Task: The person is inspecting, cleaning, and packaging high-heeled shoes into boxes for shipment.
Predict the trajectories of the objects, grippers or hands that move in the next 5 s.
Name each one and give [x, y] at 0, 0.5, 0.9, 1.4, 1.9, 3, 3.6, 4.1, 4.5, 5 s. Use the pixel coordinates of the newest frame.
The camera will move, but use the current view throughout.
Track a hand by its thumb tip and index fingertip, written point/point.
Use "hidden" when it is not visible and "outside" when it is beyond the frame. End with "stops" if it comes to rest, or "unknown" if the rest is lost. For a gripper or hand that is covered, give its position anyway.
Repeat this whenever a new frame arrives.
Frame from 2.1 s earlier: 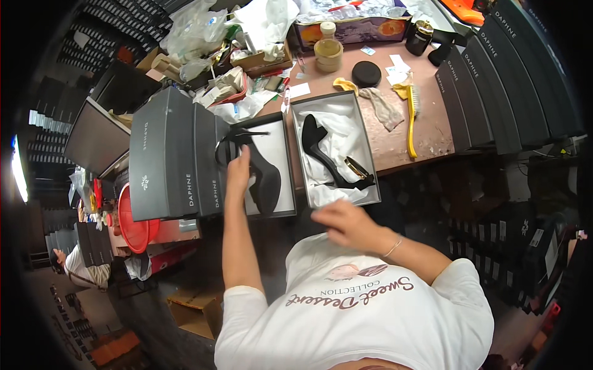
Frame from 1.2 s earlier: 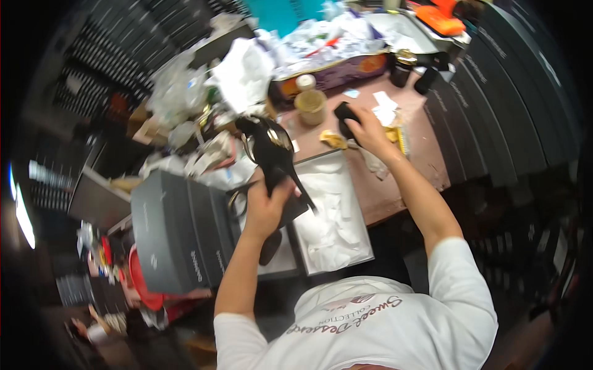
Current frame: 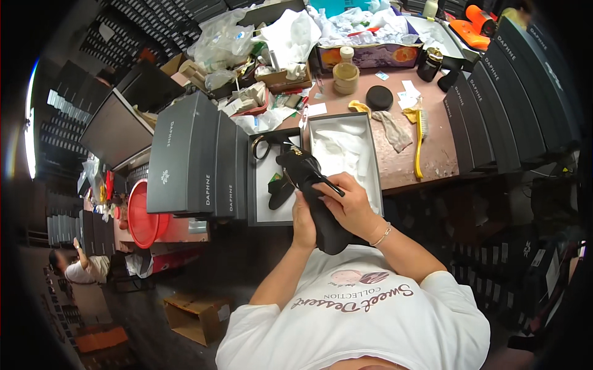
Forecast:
black high-heeled sandal with gold ankle band: [317, 202] [307, 201] [295, 196] [288, 180] [264, 176] [282, 195] [286, 197] [304, 201] [318, 207] [324, 214]
black oval sponge: hidden [328, 182] [335, 176] [343, 168] [394, 147] [330, 188] [362, 149] [378, 128] stops
white foam toe insert: hidden hidden hidden hidden hidden hidden hidden [350, 182] [329, 218] [330, 226]
left hand: [290, 191]/[316, 188] [296, 204]/[316, 206] [274, 184]/[299, 190] [252, 162]/[277, 158] [256, 171]/[250, 146] [262, 171]/[286, 167] [263, 176]/[286, 173] [283, 173]/[308, 172] [305, 186]/[326, 187] [314, 192]/[328, 185]
right hand: [324, 207]/[318, 196] [343, 191]/[330, 184] [317, 231]/[309, 221] [352, 192]/[347, 171] [398, 160]/[397, 140] [349, 205]/[333, 195] [370, 134]/[366, 123] [353, 184]/[349, 161] [342, 222]/[337, 206] [338, 226]/[328, 209]

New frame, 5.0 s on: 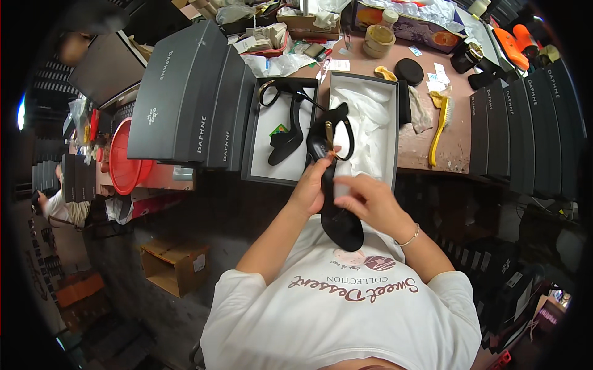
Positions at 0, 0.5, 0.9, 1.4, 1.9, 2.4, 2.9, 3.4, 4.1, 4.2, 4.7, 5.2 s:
black high-heeled sandal with gold ankle band: [331, 182] [329, 189] [331, 199] [339, 200] [329, 184] [469, 123] [465, 129] stops
black high-heeled sandal with gold ankle band: [293, 122] [293, 122] [293, 122] [293, 122] [293, 122] [293, 122] [293, 122] [288, 126] [274, 141] [281, 148] [295, 173] [294, 146]
white foam toe insert: [336, 198] [334, 206] [323, 223] [379, 199] [428, 176] [464, 157] [460, 145] stops
white foam toe insert: hidden hidden hidden hidden hidden hidden hidden hidden [355, 145] [352, 147] [325, 164] hidden
left hand: [323, 156]/[340, 150] [323, 162]/[341, 167] [325, 168]/[347, 174] [336, 171]/[350, 179] [325, 150]/[341, 157] [396, 123]/[394, 111] [363, 106]/[364, 92] [302, 115]/[289, 108] [273, 125]/[290, 116] [276, 130]/[299, 124] [290, 144]/[320, 138] [273, 136]/[283, 114]
right hand: [346, 200]/[339, 179] [354, 205]/[342, 192] [344, 243]/[331, 215] [331, 262]/[326, 236] [340, 243]/[336, 219] [446, 164]/[466, 149] [422, 136]/[434, 114] [360, 160]/[358, 146] [359, 152]/[360, 127] [354, 159]/[356, 124] [325, 174]/[325, 133] [355, 164]/[352, 134]

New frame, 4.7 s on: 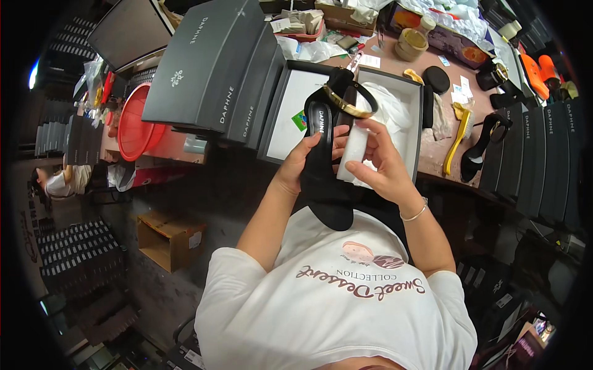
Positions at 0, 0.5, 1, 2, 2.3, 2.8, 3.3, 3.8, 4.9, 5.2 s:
black high-heeled sandal with gold ankle band: [321, 157] [326, 130] [339, 225] [313, 245] [316, 246] [301, 247] [307, 239] [310, 127] [294, 126] [325, 159]
yellow long-handled brush: [457, 141] [457, 141] [457, 141] [393, 200] [339, 198] [342, 209] [342, 177] [419, 141] [359, 168] [365, 160]
left hand: [319, 128]/[348, 127] [305, 116]/[315, 97] [371, 194]/[379, 176] [344, 210]/[347, 194] [336, 219]/[342, 211] [327, 220]/[333, 206] [301, 193]/[313, 193] [288, 116]/[307, 103] [296, 151]/[305, 139] [317, 192]/[317, 169]
right hand: [351, 163]/[357, 122] [380, 158]/[380, 129] [391, 176]/[387, 166] [408, 227]/[408, 202] [358, 226]/[346, 200] [367, 233]/[353, 207] [346, 199]/[346, 160] [404, 166]/[415, 134] [373, 201]/[368, 170] [397, 189]/[393, 168]

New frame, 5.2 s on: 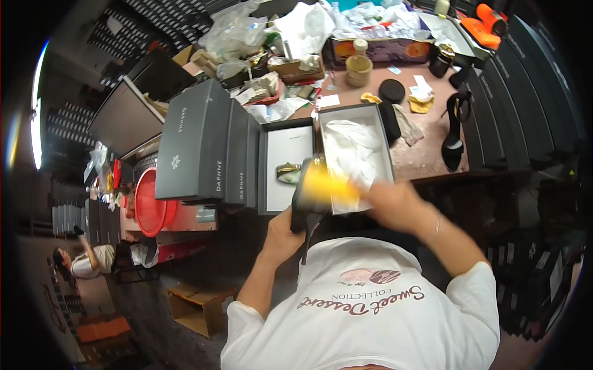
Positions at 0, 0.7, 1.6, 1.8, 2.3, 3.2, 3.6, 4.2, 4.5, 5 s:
black high-heeled sandal with gold ankle band: [306, 199] [288, 225] [324, 214] [321, 217] [322, 222] [317, 219] [349, 180] [347, 164] [340, 155] [334, 175]
black oval sponge: [390, 121] [390, 121] [390, 121] [390, 121] [390, 121] [390, 121] [390, 121] [384, 118] [393, 114] [344, 167]
white foam toe insert: hidden hidden [322, 220] [322, 228] [317, 233] [309, 242] hidden hidden hidden hidden
yellow long-handled brush: [338, 190] [422, 122] stops
left hand: [309, 229]/[304, 209] [272, 203]/[293, 187] [305, 212]/[327, 209] [312, 222]/[325, 213] [313, 226]/[324, 226] [300, 201]/[323, 210] [346, 205]/[350, 186] [351, 180]/[357, 178] [345, 164]/[351, 167] [349, 194]/[346, 192]
right hand: [374, 203]/[363, 188] [388, 129]/[389, 113] [337, 241]/[328, 218] [341, 248]/[323, 223] [325, 263]/[325, 241] [341, 224]/[314, 202] [342, 220]/[332, 217] [383, 127]/[390, 121] [395, 115]/[398, 103] [354, 164]/[353, 153]

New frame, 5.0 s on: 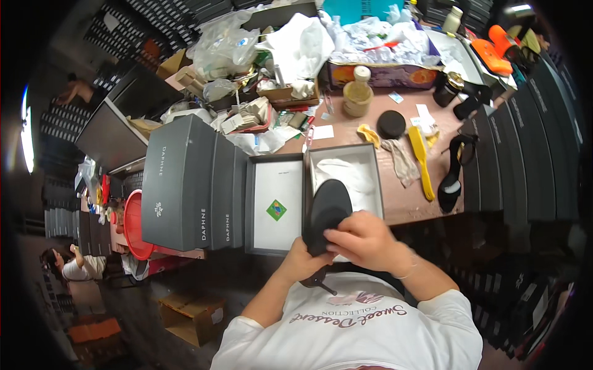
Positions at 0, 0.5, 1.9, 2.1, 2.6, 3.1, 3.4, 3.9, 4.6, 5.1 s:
black high-heeled sandal with gold ankle band: [322, 229] [320, 272] [254, 262] [270, 265] [270, 252] [320, 262] [394, 271] [458, 272] [461, 315] [478, 215]
black oval sponge: [334, 222] hidden [327, 267] [350, 241] [401, 172] stops
white tissue wrapping sheet: [347, 180] [347, 180] [347, 180] [347, 180] [347, 180] [347, 180] [347, 180] [344, 196] [311, 162] [326, 180]
left hand: [336, 251]/[333, 247] [326, 274]/[323, 270] [234, 238]/[267, 219] [251, 238]/[291, 224] [237, 229]/[278, 214] [279, 226]/[324, 215] [372, 255]/[377, 239] [335, 168]/[333, 164] [301, 191]/[294, 189] [290, 192]/[294, 177]
right hand: [344, 222]/[343, 212] [314, 266]/[318, 264] [336, 280]/[320, 275] [323, 278]/[307, 274] [368, 213]/[370, 209] [354, 277]/[321, 257] [364, 295]/[341, 277] [402, 273]/[395, 261] [406, 274]/[400, 268] [432, 201]/[439, 178]

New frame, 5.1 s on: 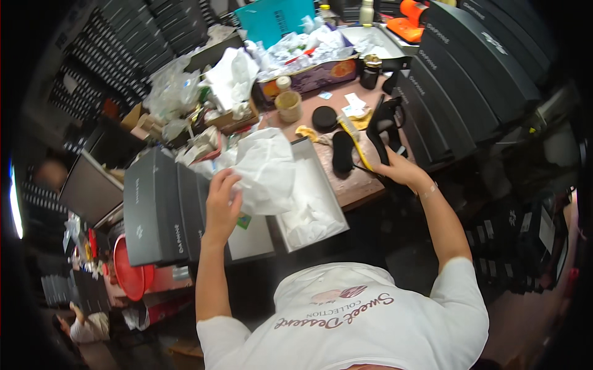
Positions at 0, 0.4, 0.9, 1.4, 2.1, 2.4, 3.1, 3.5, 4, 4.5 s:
black high-heeled sandal with gold ankle band: [380, 137] [354, 144] [354, 144] [354, 144] [354, 144] [354, 144] [380, 134] [345, 145] [266, 217] [350, 219]
white tissue wrapping sheet: [264, 171] [267, 172] [264, 178] [259, 161] [271, 179] [258, 185] [262, 183] [248, 176] [248, 176] [261, 186]
left hand: [238, 190]/[237, 176] [260, 210]/[261, 196] [210, 180]/[215, 169] [211, 151]/[214, 146] [237, 192]/[245, 180] [236, 210]/[234, 202] [253, 220]/[249, 214] [294, 226]/[275, 196] [288, 196]/[291, 192] [293, 227]/[284, 211]
right hand: [375, 168]/[377, 147] [325, 131]/[332, 112] [280, 130]/[275, 135] [294, 112]/[288, 109] [297, 99]/[293, 99] [277, 199]/[278, 171] [380, 142]/[381, 139] [367, 163]/[368, 159] [337, 240]/[330, 189] [377, 242]/[361, 206]

